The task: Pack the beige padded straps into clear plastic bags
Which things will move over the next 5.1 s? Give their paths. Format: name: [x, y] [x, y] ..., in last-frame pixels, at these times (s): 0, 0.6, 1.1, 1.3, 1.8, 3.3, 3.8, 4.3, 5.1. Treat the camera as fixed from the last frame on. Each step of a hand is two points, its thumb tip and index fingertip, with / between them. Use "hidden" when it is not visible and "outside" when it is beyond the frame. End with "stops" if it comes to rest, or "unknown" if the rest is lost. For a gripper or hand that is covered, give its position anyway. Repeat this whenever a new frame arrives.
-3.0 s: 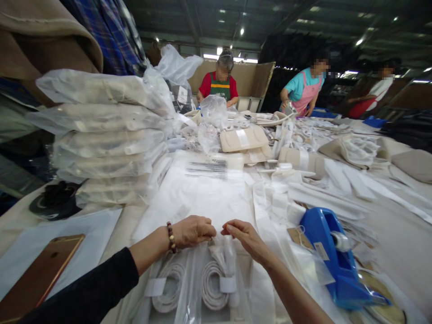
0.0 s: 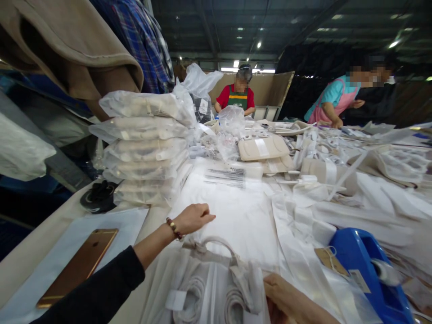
beige padded handbag with coiled straps: [209, 302] [214, 303] [212, 299] [212, 299] [211, 298] outside stops
left hand: [214, 221]/[210, 227] [207, 244]/[200, 246] [207, 255]/[207, 238] [214, 255]/[209, 237] [219, 249]/[217, 232] unknown
right hand: [255, 286]/[264, 310] [254, 257]/[249, 259] [234, 254]/[231, 251] [234, 252]/[231, 252] [234, 253]/[231, 256] outside outside outside outside

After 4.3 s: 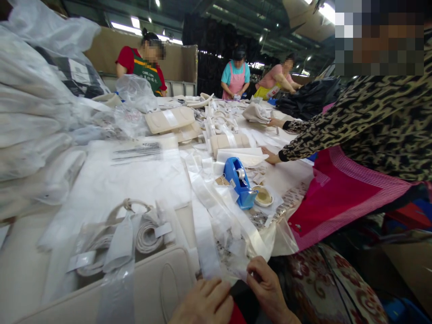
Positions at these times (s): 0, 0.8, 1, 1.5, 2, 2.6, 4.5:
beige padded handbag with coiled straps: [121, 279] [121, 279] [121, 279] [121, 279] [121, 279] [94, 299] [120, 254]
small clear printed plastic bag: [233, 263] [229, 254] [198, 268] [118, 299] [119, 300] [109, 264] [140, 243]
left hand: [234, 300]/[234, 302] [227, 290]/[210, 243] [202, 298]/[182, 241] [77, 287]/[90, 282] [117, 252]/[121, 254] [98, 219]/[114, 222] [42, 255]/[71, 237]
right hand: [246, 273]/[249, 280] [240, 251]/[243, 253] unknown

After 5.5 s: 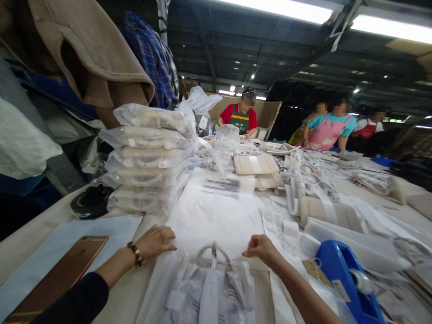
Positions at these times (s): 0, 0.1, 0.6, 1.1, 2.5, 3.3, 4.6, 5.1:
large translucent plastic bag with warning text: [216, 214] [217, 213] [224, 210] [225, 213] [215, 217] [213, 230] [209, 242] [209, 253]
left hand: [174, 244]/[172, 243] [187, 236]/[186, 234] [229, 237]/[232, 242] unknown
right hand: [244, 255]/[251, 252] [243, 249]/[252, 249] [241, 248]/[252, 246] [247, 242]/[250, 245] unknown

